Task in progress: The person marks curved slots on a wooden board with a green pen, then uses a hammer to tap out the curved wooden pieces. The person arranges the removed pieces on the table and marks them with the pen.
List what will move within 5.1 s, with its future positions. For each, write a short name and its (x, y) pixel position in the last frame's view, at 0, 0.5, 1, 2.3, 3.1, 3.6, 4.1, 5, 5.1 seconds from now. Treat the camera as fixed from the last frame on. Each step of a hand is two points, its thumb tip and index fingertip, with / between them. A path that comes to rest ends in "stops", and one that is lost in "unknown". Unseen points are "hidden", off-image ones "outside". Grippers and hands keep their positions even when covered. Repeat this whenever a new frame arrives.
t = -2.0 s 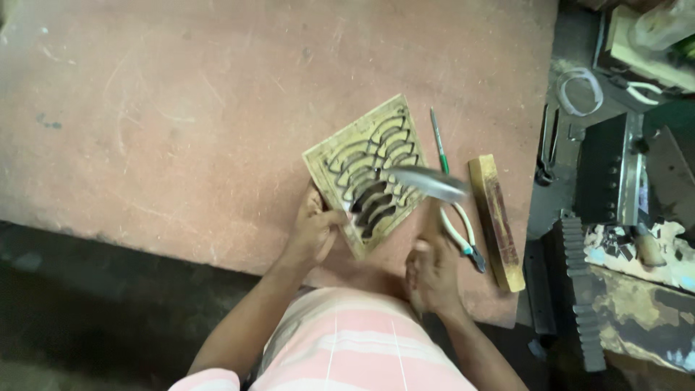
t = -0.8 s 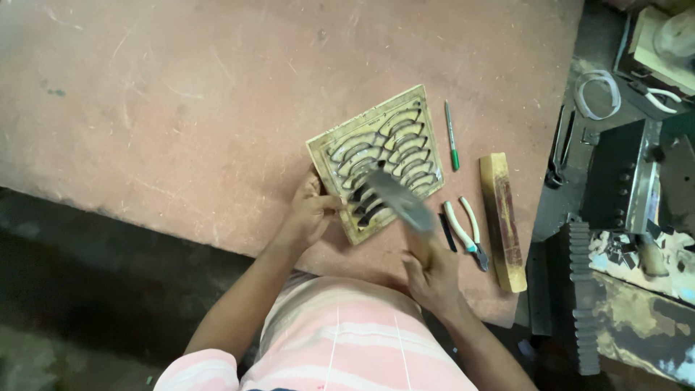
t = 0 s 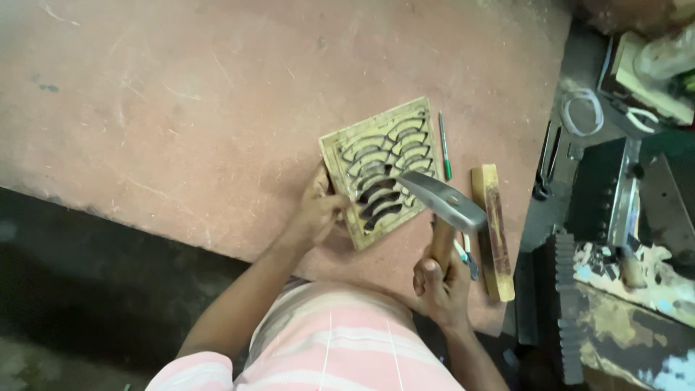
wooden board with curved slots: (381, 171) (378, 168) (379, 173) (378, 173) (374, 176) (373, 177) (373, 177) (360, 153) (335, 129)
hammer: (443, 231) (428, 214) (422, 213) (428, 223) (418, 230) (441, 213) (444, 224) (434, 295) (430, 283)
left hand: (353, 202)/(349, 158) (353, 200)/(343, 159) (349, 198)/(341, 157) (353, 202)/(344, 163) (346, 202)/(337, 162) (349, 172)/(351, 157) (350, 176)/(350, 156) (302, 119)/(328, 124) (264, 114)/(292, 111)
right hand: (429, 259)/(424, 260) (416, 238)/(408, 244) (411, 239)/(407, 249) (412, 248)/(406, 256) (409, 259)/(404, 260) (428, 248)/(419, 243) (426, 259)/(416, 256) (428, 311)/(448, 301) (426, 303)/(446, 291)

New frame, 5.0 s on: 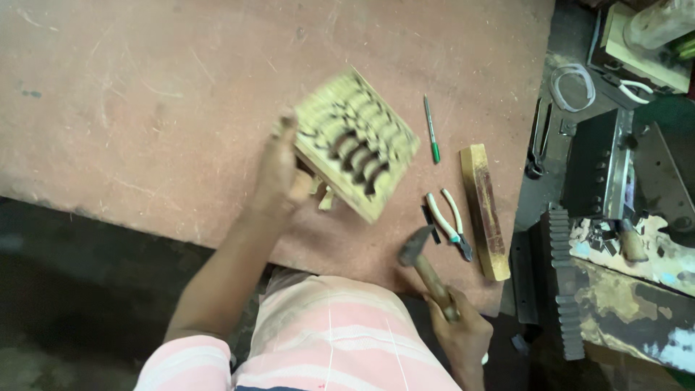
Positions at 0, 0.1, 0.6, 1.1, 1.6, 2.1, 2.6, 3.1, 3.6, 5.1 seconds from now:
wooden board with curved slots: (350, 143) (324, 122) (197, 164) (220, 181) (235, 173) stops
hammer: (431, 279) (426, 268) (440, 211) stops
curved wooden piece: hidden hidden (351, 148) (343, 123) (352, 118) stops
curved wooden piece: hidden hidden hidden (358, 185) (356, 185) (390, 165) (386, 159) stops
curved wooden piece: (327, 200) (327, 200) (327, 200) (327, 200) (327, 200) (354, 181) (356, 190) stops
left hand: (287, 113)/(315, 116) (250, 111)/(279, 106) (149, 225)/(154, 204) (224, 246)/(238, 257) (343, 226)/(332, 201) (352, 216)/(341, 195) (350, 219)/(347, 203) (352, 215)/(347, 199) (348, 218)/(344, 203) (352, 216)/(351, 202)
right hand: (429, 297)/(449, 286) (427, 289)/(446, 276) (374, 189)/(355, 164) (369, 139)/(358, 120) (371, 182)/(363, 171) (400, 175)/(401, 155) (390, 201)/(390, 194) (374, 199)/(379, 192) (370, 213)/(371, 197) (371, 213)/(375, 200)

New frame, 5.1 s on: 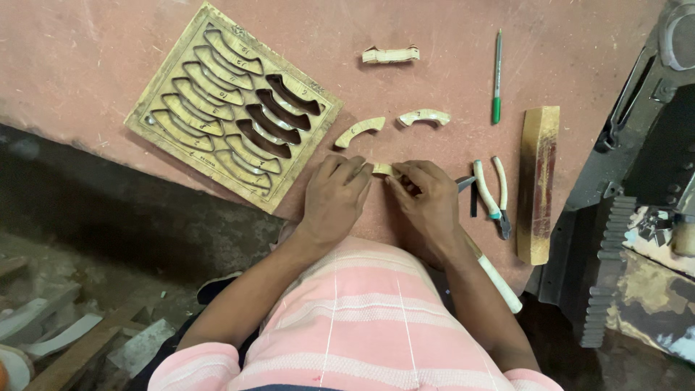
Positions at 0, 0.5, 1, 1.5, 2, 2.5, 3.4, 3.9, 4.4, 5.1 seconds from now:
green pen: (497, 77) (497, 77) (497, 77) (497, 77) (488, 48) (429, 175) (425, 163) (423, 165) stops
curved wooden piece: (380, 168) (381, 168) (388, 170) (384, 169) (383, 173) (378, 166) (371, 159) stops
right hand: (389, 178)/(397, 165) (390, 179)/(397, 169) (388, 190)/(398, 171) (421, 184)/(426, 170) (481, 85)/(483, 56) (405, 161)/(404, 150) (381, 168)/(382, 162) stops

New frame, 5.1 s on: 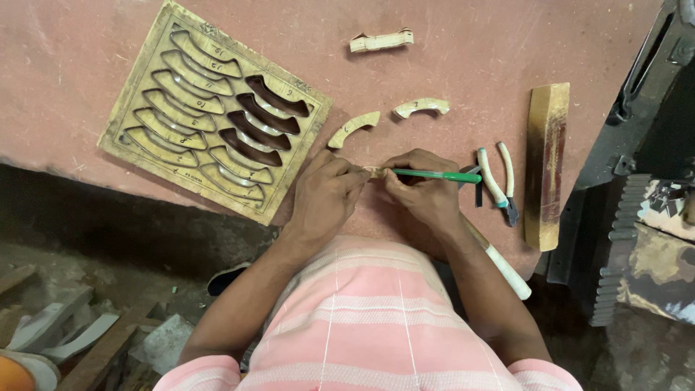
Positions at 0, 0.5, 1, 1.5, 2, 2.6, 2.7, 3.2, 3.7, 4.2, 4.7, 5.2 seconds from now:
green pen: (434, 175) (435, 177) (440, 183) (422, 213) (419, 210) (417, 216) (417, 215) (483, 198) (429, 192) (428, 188) (455, 189) (522, 167)
curved wooden piece: (375, 173) (374, 172) (380, 174) (381, 174) (377, 173) (374, 174) (373, 172) (374, 169) (374, 166) (374, 165) (372, 165) (381, 157)
clear curved plastic strip: hidden hidden hidden hidden (378, 173) (375, 174) (376, 171) (414, 135) stops
left hand: (361, 180)/(369, 173) (360, 181)/(369, 172) (363, 176)/(367, 172) (362, 177)/(368, 166) (362, 186)/(359, 156) (357, 186)/(354, 166) (357, 186)/(354, 166) (362, 190)/(357, 171) (366, 191)/(360, 174) (366, 192)/(359, 174) (366, 190)/(358, 172) (362, 163)/(359, 127)
right hand: (384, 170)/(385, 161) (386, 171)/(388, 163) (405, 154)/(401, 142) (393, 186)/(398, 164) (387, 189)/(394, 163) (392, 183)/(398, 169) (394, 182)/(398, 167) (433, 157)/(429, 148) (393, 165)/(398, 157) (393, 166)/(396, 156) (412, 158)/(411, 151) (481, 182)/(482, 196)

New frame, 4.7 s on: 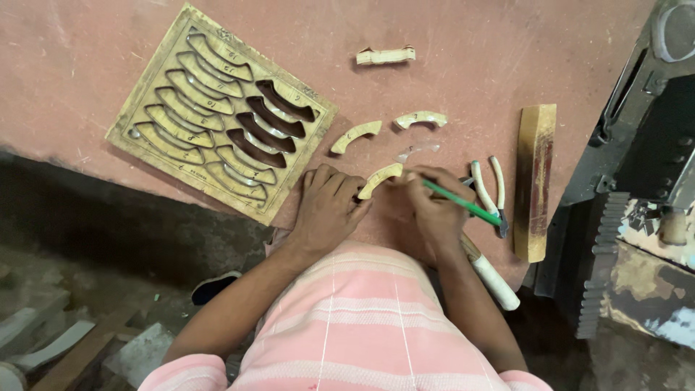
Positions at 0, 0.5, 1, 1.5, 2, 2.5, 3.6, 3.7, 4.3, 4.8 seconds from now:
wooden board with curved slots: (220, 114) (220, 114) (220, 114) (220, 114) (220, 114) (220, 114) (220, 114) (220, 114) (234, 96) (234, 99)
hammer: (470, 248) (470, 248) (470, 248) (470, 248) (470, 248) (470, 248) (470, 248) (470, 248) (462, 232) (492, 216)
green pen: (459, 201) (522, 187) (539, 218) (541, 222) (492, 207) (445, 217) stops
curved wooden piece: (386, 55) (386, 55) (386, 55) (386, 55) (388, 43) (451, 149) (468, 104) (493, 51) (471, 57) (471, 57)
curved wooden piece: (355, 134) (371, 132) (415, 81) (416, 69) (422, 75) stops
curved wooden piece: (379, 177) (392, 170) (427, 105) (429, 98) stops
left hand: (369, 202)/(363, 184) (368, 175)/(368, 141) (401, 108)/(412, 85) (399, 115)/(406, 91) (366, 47)/(367, 36) (428, 152)/(428, 133) (284, 181)/(270, 152) (240, 164)/(211, 118) (219, 160)/(158, 138) (230, 147)/(211, 116)
right hand: (415, 174)/(414, 167) (477, 200)/(477, 214) (484, 216)/(481, 228) (482, 217)/(485, 233) (461, 213)/(472, 222) (456, 198)/(484, 165) (476, 119)/(489, 111) (495, 71)/(507, 52) (459, 227)/(483, 220) (465, 239)/(466, 214)

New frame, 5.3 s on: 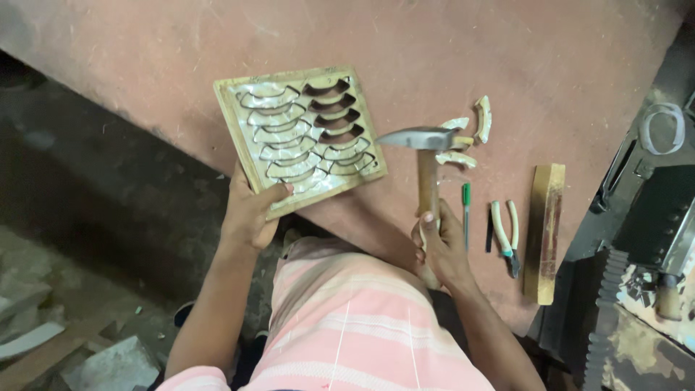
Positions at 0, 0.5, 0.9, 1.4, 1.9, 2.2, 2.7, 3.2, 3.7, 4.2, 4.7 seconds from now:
wooden board with curved slots: (302, 139) (299, 138) (310, 139) (323, 147) (324, 151) (325, 151) (327, 151) (328, 148) (333, 142) (329, 146) (325, 143)
hammer: (428, 182) (422, 178) (425, 177) (448, 197) (417, 196) (447, 189) (436, 186) (447, 202) (435, 184) (448, 188) (412, 195)
left hand: (291, 192)/(269, 143) (287, 191)/(266, 142) (308, 197)/(281, 155) (330, 208)/(294, 169) (328, 207)/(296, 166) (324, 209)/(294, 164) (328, 203)/(296, 160) (336, 207)/(302, 170) (334, 195)/(304, 153) (331, 194)/(301, 153) (333, 197)/(298, 155)
right hand: (426, 212)/(418, 218) (416, 206)/(412, 217) (421, 211)/(416, 222) (425, 228)/(418, 233) (413, 230)/(408, 234) (436, 216)/(429, 227) (428, 215)/(424, 224) (423, 228)/(417, 232) (430, 211)/(427, 225) (429, 211)/(424, 226) (410, 223)/(404, 227)

